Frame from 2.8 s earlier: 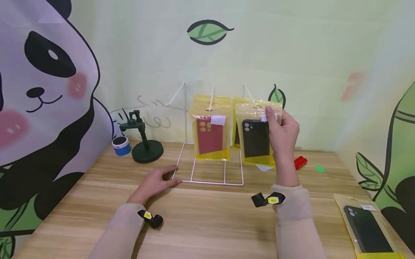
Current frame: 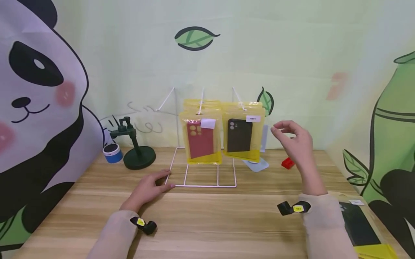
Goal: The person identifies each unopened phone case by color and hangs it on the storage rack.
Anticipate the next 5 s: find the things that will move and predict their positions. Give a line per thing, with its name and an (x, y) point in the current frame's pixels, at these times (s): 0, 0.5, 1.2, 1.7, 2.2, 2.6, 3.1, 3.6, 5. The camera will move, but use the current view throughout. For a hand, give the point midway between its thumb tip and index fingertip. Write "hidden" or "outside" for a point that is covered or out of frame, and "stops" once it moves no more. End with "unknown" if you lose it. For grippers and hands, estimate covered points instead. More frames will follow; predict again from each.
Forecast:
black phone case in yellow pouch: (358, 224) (358, 224) (333, 222) (330, 216) (326, 200) (316, 176) (284, 154) (249, 141) hidden
right hand: (266, 127) (306, 173) (316, 198) (311, 192) (310, 174) (309, 162) (282, 137) (250, 122) unknown

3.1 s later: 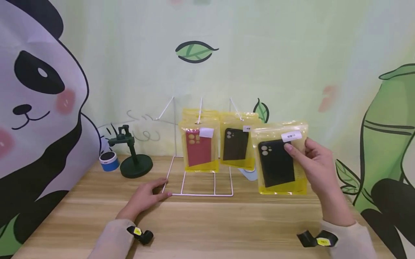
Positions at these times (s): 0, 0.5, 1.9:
black phone case in yellow pouch: (279, 160) (247, 148) hidden
right hand: (277, 145) (247, 130) unknown

